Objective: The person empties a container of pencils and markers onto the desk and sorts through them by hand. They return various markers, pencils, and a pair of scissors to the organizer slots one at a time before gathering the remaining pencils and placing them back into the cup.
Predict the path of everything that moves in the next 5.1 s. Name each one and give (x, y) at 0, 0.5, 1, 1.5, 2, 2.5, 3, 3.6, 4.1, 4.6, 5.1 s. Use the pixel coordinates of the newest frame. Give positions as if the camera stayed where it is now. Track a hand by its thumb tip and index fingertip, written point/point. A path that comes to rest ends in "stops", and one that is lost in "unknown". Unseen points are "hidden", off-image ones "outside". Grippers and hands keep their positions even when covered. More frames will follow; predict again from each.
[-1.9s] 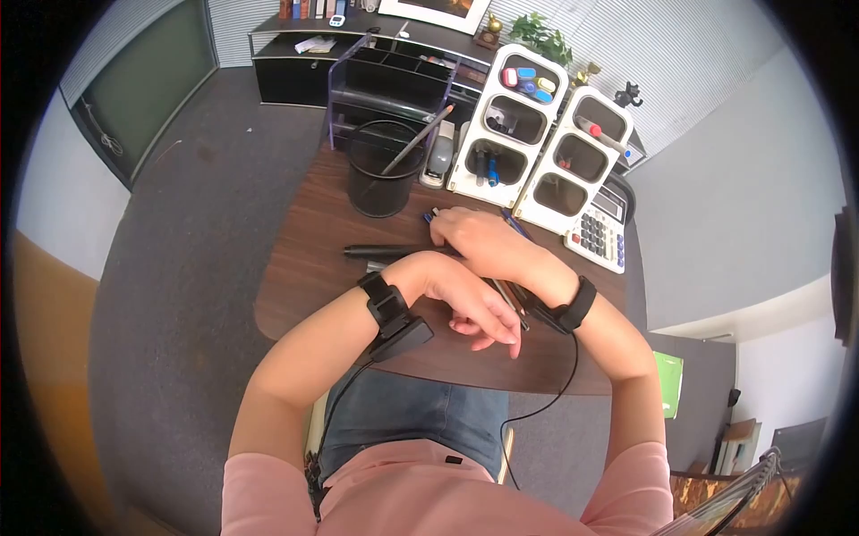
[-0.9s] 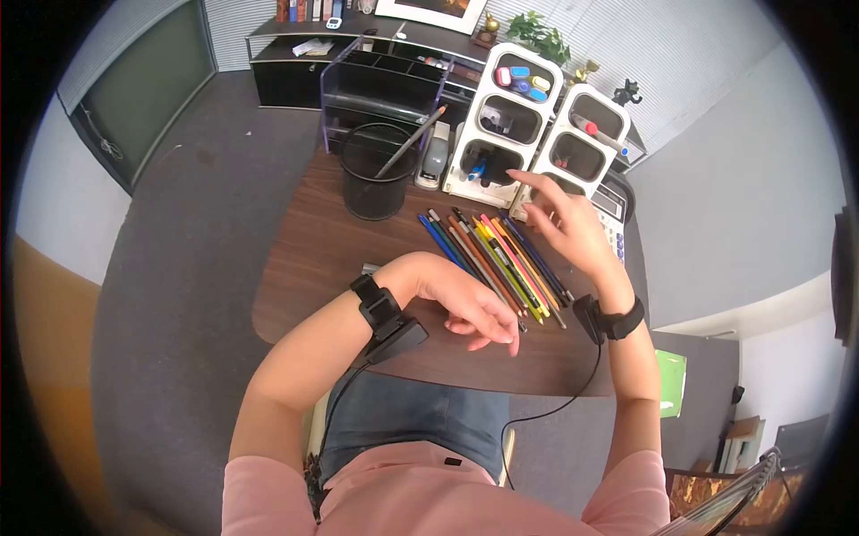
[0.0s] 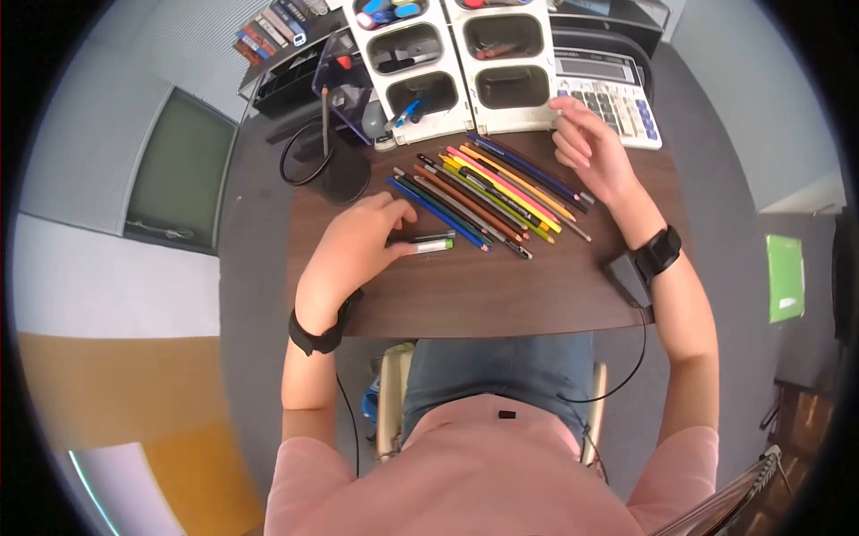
white marker with green end: (419, 247) (395, 207) (419, 92) (427, 97) stops
slim black pen: (491, 192) (491, 192) (491, 192) (491, 192) (477, 160) (388, 115) (407, 51) (462, 148) stops
gray pen with clear cap: (424, 237) (424, 237) (424, 237) (424, 237) (424, 237) (424, 237) (424, 237) (416, 220) (409, 206) (398, 204) (386, 202)
left hand: (408, 246)/(409, 221) (373, 217)/(378, 207) (413, 103)/(421, 71) (475, 189)/(489, 178) (450, 172)/(452, 157) (357, 129)/(352, 120) (352, 83)/(358, 47) (425, 231)/(446, 187) (399, 217)/(407, 187) (383, 199)/(381, 185) (440, 231)/(465, 181)
right hand: (573, 107)/(550, 105) (577, 109)/(554, 107) (576, 112)/(554, 108) (572, 114)/(553, 110) (575, 112)/(555, 106) (575, 114)/(553, 107) (576, 114)/(555, 106) (580, 109)/(559, 104) (575, 113)/(553, 110) (543, 149)/(537, 152) (548, 146)/(540, 144)

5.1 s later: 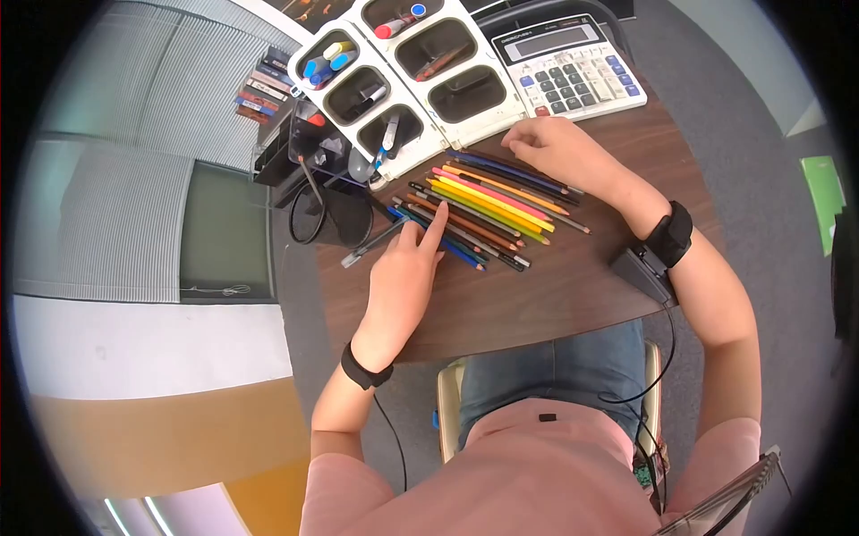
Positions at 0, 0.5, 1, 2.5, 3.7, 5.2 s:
bunch of colored pencils: (485, 209) (497, 204) (486, 202) (513, 92) (260, 247) (299, 217)
left hand: (436, 256)/(444, 205) (476, 237)/(469, 204) (376, 262)/(370, 247) (392, 241)/(381, 236) (174, 237)/(199, 254) (387, 258)/(383, 251)
right hand: (516, 144)/(511, 143) (501, 188)/(506, 161) (491, 200)/(505, 159) (493, 142)/(485, 112) (485, 256)/(458, 222) (479, 240)/(465, 226)

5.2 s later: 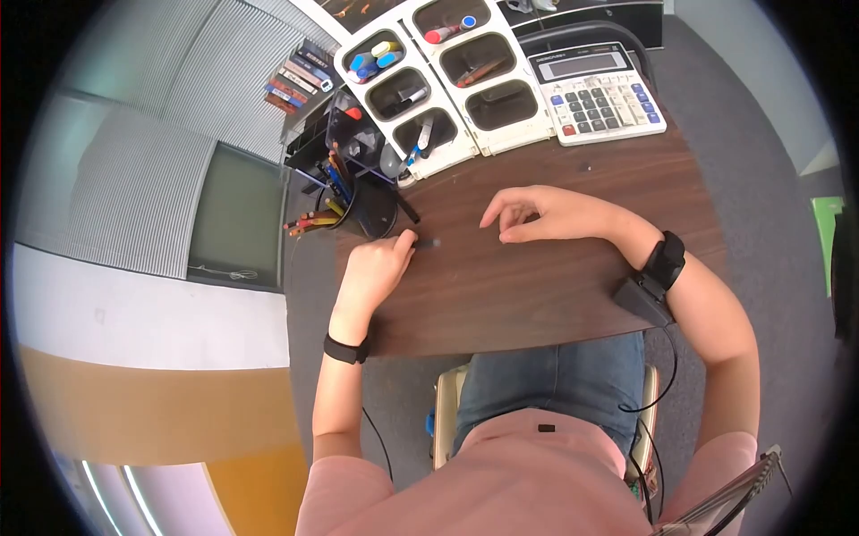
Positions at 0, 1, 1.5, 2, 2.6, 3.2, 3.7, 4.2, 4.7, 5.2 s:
gray pen with clear cap: (408, 245) (410, 142) (387, 118) (395, 106) (397, 104) (397, 104) (397, 104) hidden hidden hidden
left hand: (410, 251)/(406, 244) (412, 150)/(416, 139) (392, 139)/(377, 112) (409, 152)/(382, 113) (413, 172)/(435, 166) (451, 199)/(478, 199) (435, 198)/(465, 196) (447, 204)/(472, 200) (450, 204)/(470, 201) (464, 246)/(476, 260)
right hand: (502, 240)/(489, 226) (505, 236)/(491, 229) (505, 237)/(488, 228) (504, 237)/(490, 228) (506, 231)/(489, 225) (508, 211)/(512, 220) (506, 206)/(507, 217) (479, 191)/(451, 169) (411, 160)/(396, 155) (397, 230)/(407, 207)

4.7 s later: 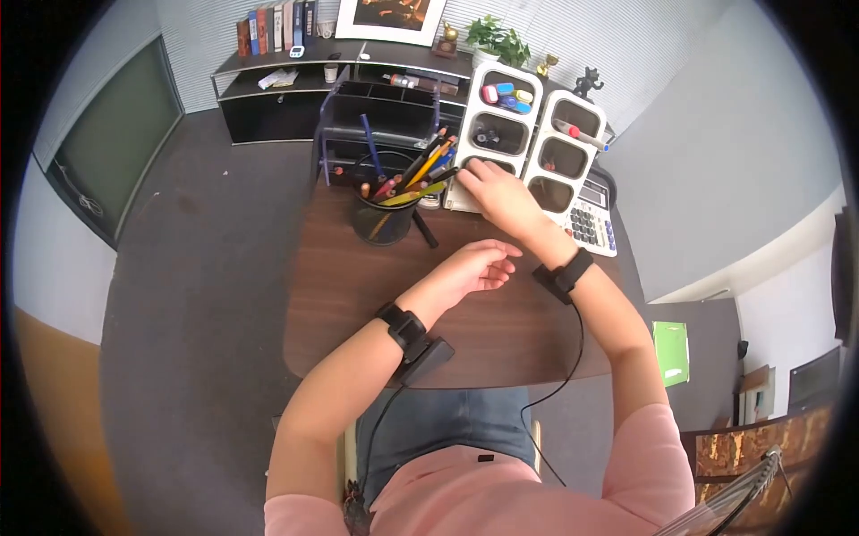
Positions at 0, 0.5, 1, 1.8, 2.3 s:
slim black pen: (423, 228) (424, 227) (496, 204) (496, 186) (503, 183)
left hand: (504, 249)/(518, 254) (520, 290)/(521, 304) (520, 284)/(525, 296) (517, 276)/(525, 290) (519, 274)/(525, 290)
right hand: (474, 192)/(466, 180) (424, 246)/(440, 229) (517, 191)/(520, 182) (515, 214)/(499, 181) (555, 225)/(539, 222)

